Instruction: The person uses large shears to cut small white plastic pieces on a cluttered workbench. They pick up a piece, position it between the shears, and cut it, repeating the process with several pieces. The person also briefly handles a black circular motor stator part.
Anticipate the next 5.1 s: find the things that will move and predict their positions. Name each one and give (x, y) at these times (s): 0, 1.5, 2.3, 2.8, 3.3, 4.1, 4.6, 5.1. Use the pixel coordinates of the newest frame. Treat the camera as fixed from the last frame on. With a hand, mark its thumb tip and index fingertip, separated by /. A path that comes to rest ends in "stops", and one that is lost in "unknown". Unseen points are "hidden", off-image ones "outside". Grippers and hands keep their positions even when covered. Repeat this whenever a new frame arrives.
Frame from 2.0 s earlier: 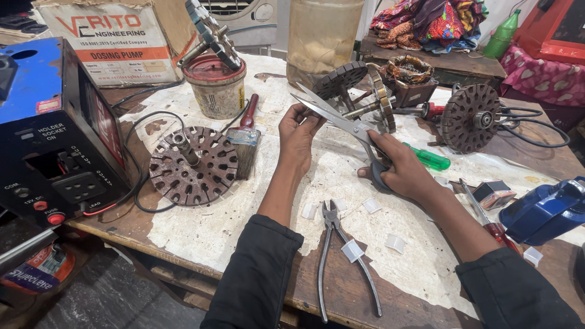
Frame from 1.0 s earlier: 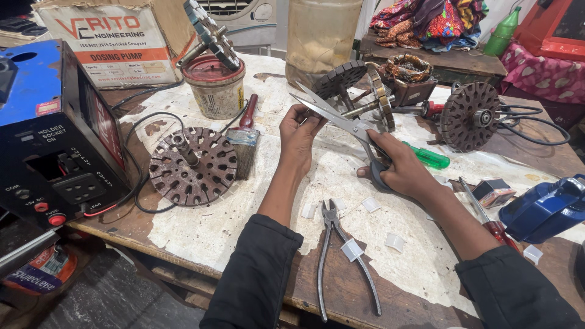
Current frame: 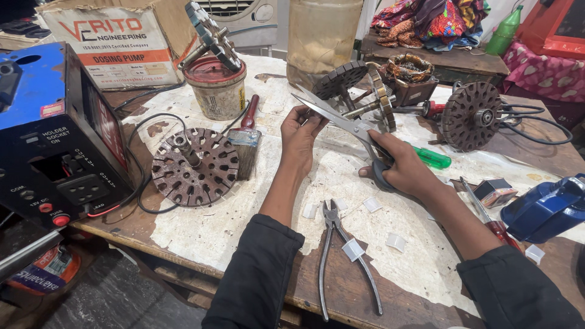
left hand: (318, 116)/(314, 109) (316, 114)/(314, 110) (314, 116)/(312, 111) (318, 118)/(317, 112) (318, 117)/(318, 111) (322, 119)/(323, 114) stops

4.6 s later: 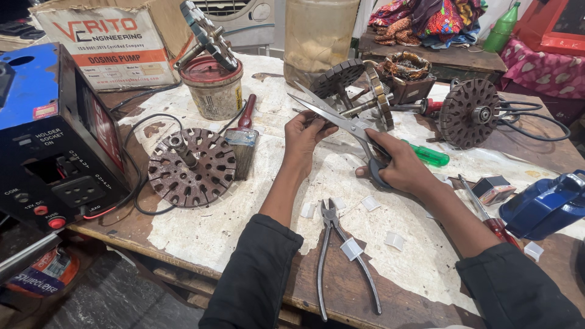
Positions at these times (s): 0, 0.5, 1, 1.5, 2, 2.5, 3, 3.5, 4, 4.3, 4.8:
large metal shears with black handles: (353, 128) (353, 128) (352, 128) (352, 129) (352, 128) (351, 129) (350, 128) (362, 120) (361, 116) stops
left hand: (322, 118)/(325, 114) (322, 118)/(325, 114) (323, 119)/(326, 116) (325, 121)/(327, 118) (325, 120)/(327, 118) (323, 121)/(326, 119) (323, 122)/(327, 119) (320, 117)/(321, 113) (320, 119)/(323, 114) (321, 119)/(324, 115) (331, 121)/(338, 121)
right hand: (357, 175)/(367, 131) (356, 173)/(367, 130) (355, 174)/(365, 132) (354, 175)/(366, 131) (354, 175)/(365, 131) (356, 175)/(365, 133) (355, 172)/(363, 133) (352, 168)/(370, 120) (376, 154)/(380, 117) (367, 151)/(386, 112) (363, 156)/(386, 115)

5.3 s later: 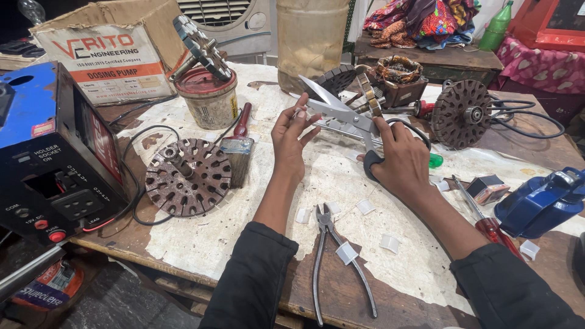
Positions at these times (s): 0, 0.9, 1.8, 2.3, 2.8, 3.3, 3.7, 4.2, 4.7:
large metal shears with black handles: (356, 119) (355, 120) (357, 119) (357, 119) (360, 117) (365, 113) (357, 119) (348, 128) (348, 128)
small white plastic piece: (300, 112) (296, 128) (320, 135) (322, 137) (320, 130) (317, 124) (315, 119) (311, 123) hidden
left hand: (302, 112)/(305, 109) (301, 125)/(299, 124) (328, 139)/(328, 135) (329, 143)/(329, 139) (325, 134)/(324, 128) (319, 124)/(317, 121) (317, 123)/(320, 119) (316, 121)/(316, 121) (314, 117)/(315, 115)
right hand: (360, 159)/(379, 119) (359, 159)/(377, 119) (380, 161)/(386, 108) (375, 157)/(383, 109) (387, 157)/(389, 109) (364, 153)/(387, 114) (354, 163)/(376, 118) (349, 170)/(367, 124) (348, 172)/(367, 124)

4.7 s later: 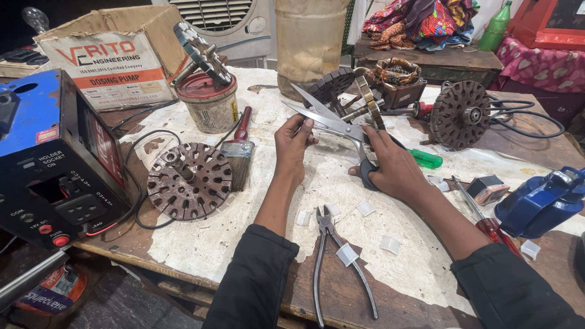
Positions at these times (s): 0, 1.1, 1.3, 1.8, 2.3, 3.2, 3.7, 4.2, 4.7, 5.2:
small white plastic piece: hidden hidden hidden hidden hidden hidden (308, 124) (307, 135) (302, 136) hidden
left hand: (314, 120)/(315, 117) (311, 121)/(312, 116) (311, 121)/(311, 116) (310, 120)/(311, 117) (310, 120)/(311, 114) (308, 123)/(307, 118) (308, 123)/(307, 119) (303, 123)/(305, 118) stops
right hand: (349, 174)/(367, 126) (349, 176)/(362, 130) (348, 176)/(361, 131) (348, 174)/(359, 131) (350, 175)/(360, 133) (347, 182)/(360, 131) (348, 174)/(358, 137) (347, 179)/(363, 132) (347, 181)/(357, 136) (348, 179)/(356, 135)

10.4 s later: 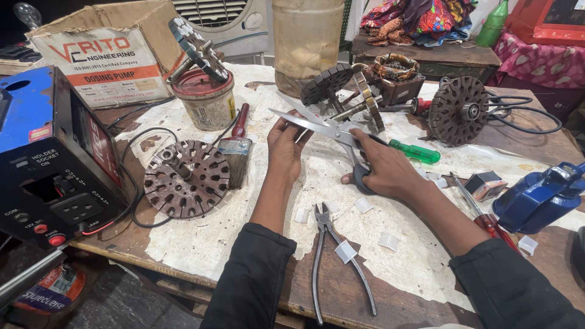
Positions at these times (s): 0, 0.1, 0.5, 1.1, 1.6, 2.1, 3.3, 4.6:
large metal shears with black handles: (337, 135) (336, 135) (337, 134) (342, 130) (337, 134) (338, 132) (336, 132) (346, 126)
left hand: (298, 118)/(299, 113) (298, 118)/(298, 113) (298, 123)/(297, 115) (300, 118)/(303, 113) (297, 123)/(297, 117) (298, 122)/(299, 115) (291, 120)/(298, 116) (215, 124)/(265, 89)
right hand: (340, 182)/(355, 129) (338, 183)/(354, 133) (341, 176)/(352, 129) (352, 173)/(360, 135) (338, 181)/(354, 133) (343, 175)/(354, 132) (335, 178)/(356, 136) (345, 167)/(361, 125)

